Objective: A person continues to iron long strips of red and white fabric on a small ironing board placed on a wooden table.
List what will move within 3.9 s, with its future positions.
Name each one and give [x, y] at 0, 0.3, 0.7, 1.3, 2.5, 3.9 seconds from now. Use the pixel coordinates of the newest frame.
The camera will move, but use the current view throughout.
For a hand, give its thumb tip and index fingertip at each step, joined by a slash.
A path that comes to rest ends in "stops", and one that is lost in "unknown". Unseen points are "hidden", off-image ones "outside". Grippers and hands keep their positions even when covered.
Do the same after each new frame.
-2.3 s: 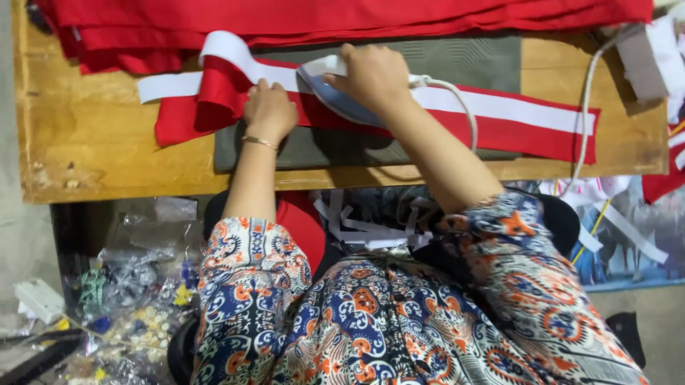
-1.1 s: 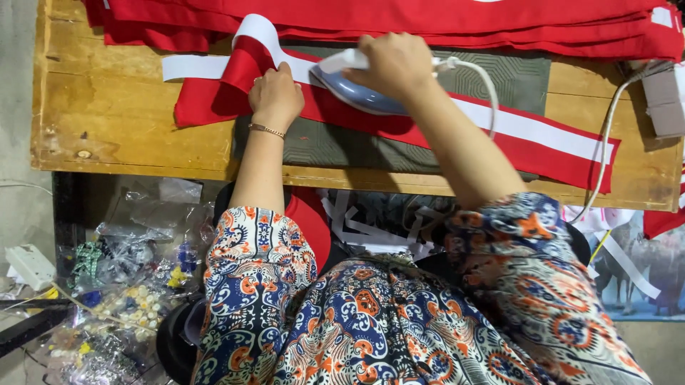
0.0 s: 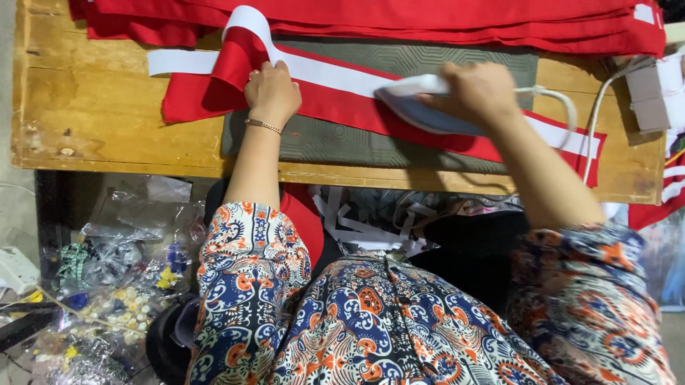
blue and white electric iron: [437, 105] [376, 73] [467, 103] [405, 104] [432, 95] [499, 115]
red fabric strip with white stripe: [342, 89] [344, 100] [356, 89] [339, 90] [348, 92] [367, 102]
left hand: [292, 82]/[280, 71] [295, 80]/[282, 71] [295, 80]/[280, 63] [295, 82]/[281, 72] [297, 63]/[293, 53] [325, 83]/[317, 60]
right hand: [419, 97]/[454, 82] [352, 52]/[382, 43] [448, 88]/[483, 82] [385, 98]/[414, 80] [411, 78]/[444, 70] [488, 91]/[522, 98]

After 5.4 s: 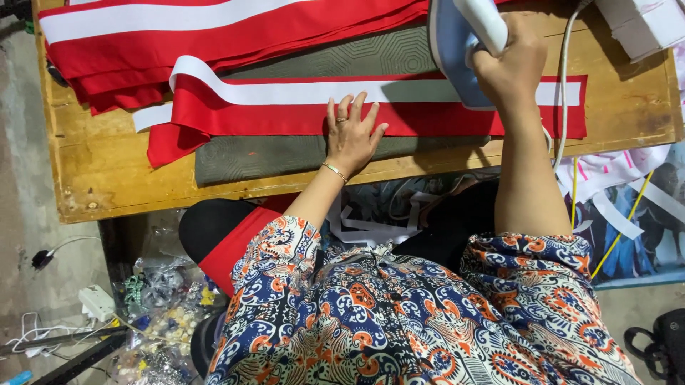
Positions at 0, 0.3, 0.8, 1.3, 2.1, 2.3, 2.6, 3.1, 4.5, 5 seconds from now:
blue and white electric iron: [467, 45] [445, 67] [384, 87] [411, 90] [423, 94] [388, 96] [317, 100] [451, 93] [410, 98] [421, 98]
red fabric strip with white stripe: [321, 107] [318, 105] [310, 103] [316, 104] [313, 106] [307, 107] [307, 122] [312, 104] [313, 106] [307, 107]
left hand: [386, 124]/[376, 106] [381, 123]/[370, 111] [317, 122]/[303, 104] [306, 111]/[304, 108] [263, 82]/[251, 81] [256, 76]/[242, 79] [251, 74]/[234, 79] [246, 77]/[232, 80] [240, 75]/[228, 75] [240, 74]/[228, 73]
right hand: [479, 52]/[492, 31] [429, 60]/[463, 52] [349, 82]/[383, 64] [377, 92]/[414, 68] [402, 95]/[434, 71] [358, 93]/[394, 73] [279, 97]/[310, 78] [421, 92]/[464, 75] [378, 94]/[421, 76] [393, 90]/[434, 74]

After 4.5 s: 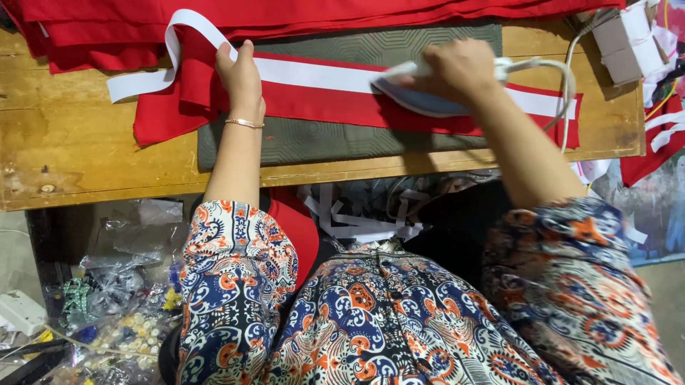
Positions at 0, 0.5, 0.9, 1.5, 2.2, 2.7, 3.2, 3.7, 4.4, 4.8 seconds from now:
blue and white electric iron: [430, 90] [441, 91] [347, 84] [485, 98] [332, 91] [475, 96] [571, 35] [553, 50] [555, 34] [555, 34]
red fabric strip with white stripe: [319, 89] [315, 90] [309, 106] [317, 92] [311, 116] [324, 93] [338, 94] [340, 95] stops
left hand: [245, 44]/[225, 43] [247, 43]/[227, 40] [246, 42]/[226, 40] [242, 43]/[224, 42] [244, 50]/[223, 49] [259, 60]/[228, 53] [324, 107]/[300, 84] [322, 109]/[301, 89] [323, 105]/[299, 85] [326, 103]/[301, 83]
right hand: [397, 83]/[438, 70] [412, 80]/[451, 70] [312, 76]/[343, 59] [457, 91]/[498, 78] [297, 86]/[326, 65] [446, 79]/[483, 68] [569, 52]/[598, 28] [553, 63]/[577, 51] [451, 79]/[444, 75] [449, 81]/[439, 72]

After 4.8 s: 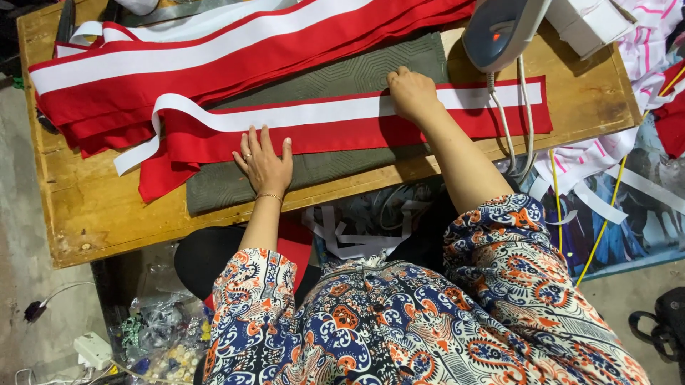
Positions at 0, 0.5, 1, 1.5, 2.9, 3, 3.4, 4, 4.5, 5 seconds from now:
red fabric strip with white stripe: [305, 125] [315, 121] [342, 121] [389, 119] [422, 128] [415, 128] [397, 126] [392, 123] [406, 123] [407, 121]
left hand: [288, 140]/[266, 127] [289, 140]/[266, 125] [286, 141]/[265, 124] [289, 143]/[268, 132] [261, 122]/[252, 120] [252, 119]/[248, 120] [208, 126]/[206, 123] [193, 130]/[167, 124] [195, 131]/[175, 121] [194, 127]/[165, 122]
right hand: [407, 94]/[396, 87] [407, 87]/[401, 85] [394, 98]/[391, 93] [446, 83]/[446, 82] [350, 115]/[351, 97] [328, 141]/[330, 103] [324, 157]/[319, 116] [322, 153]/[318, 113] [337, 157]/[351, 110] [342, 155]/[350, 109]

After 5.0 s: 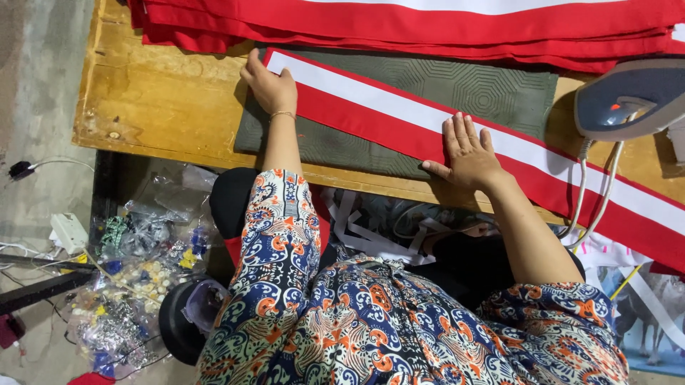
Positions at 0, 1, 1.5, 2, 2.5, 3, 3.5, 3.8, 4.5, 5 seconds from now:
blue and white electric iron: [632, 101] [632, 101] [632, 101] [632, 101] [616, 52] [454, 130] [452, 123] [384, 103] [497, 144] [371, 99]
red fabric strip with white stripe: [505, 158] [507, 156] [506, 155] [488, 139] [484, 147] [507, 176] [496, 168] [495, 145] [469, 161] [506, 156]
left hand: [282, 69]/[257, 50] [330, 77]/[288, 58] [337, 81]/[287, 59] [352, 82]/[302, 60] [348, 84]/[299, 62] [347, 86]/[297, 64] [323, 89]/[302, 63] [321, 94]/[299, 71] [321, 98]/[305, 85] [309, 102]/[302, 84]
right hand: [424, 163]/[448, 121] [422, 159]/[444, 118] [422, 158]/[446, 116] [615, 132]/[658, 155] [612, 64]/[644, 61] [443, 119]/[474, 104] [433, 112]/[469, 100] [363, 95]/[396, 76] [491, 128]/[528, 120] [349, 80]/[382, 69]

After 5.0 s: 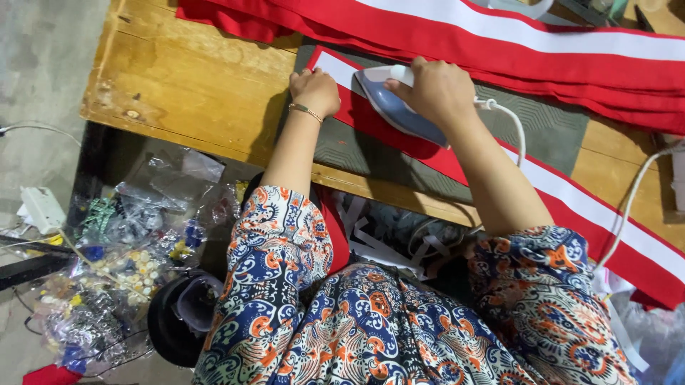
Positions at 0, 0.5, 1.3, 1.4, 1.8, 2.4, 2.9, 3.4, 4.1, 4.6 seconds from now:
blue and white electric iron: [405, 104] [343, 73] [404, 109] [451, 131] [519, 161] [356, 70] [343, 56] [341, 55] [437, 114] [489, 150]
red fabric strip with white stripe: [524, 176] [499, 168] [476, 175] [502, 188] [498, 187] [516, 161] [502, 145] [502, 143] [496, 172] [485, 182]
left hand: [335, 96]/[328, 76] [301, 62]/[306, 61] [312, 64]/[306, 57] [326, 78]/[311, 62] [311, 85]/[315, 85] [303, 82]/[307, 84] [306, 86]/[305, 93] [314, 85]/[307, 95] [320, 87]/[313, 91] [300, 88]/[305, 83]
right hand: [387, 81]/[420, 75] [324, 54]/[355, 42] [400, 92]/[431, 80] [451, 117]/[482, 113] [522, 151]/[559, 145] [347, 58]/[378, 47] [333, 48]/[363, 34] [331, 47]/[360, 30] [441, 104]/[473, 99] [501, 140]/[537, 135]

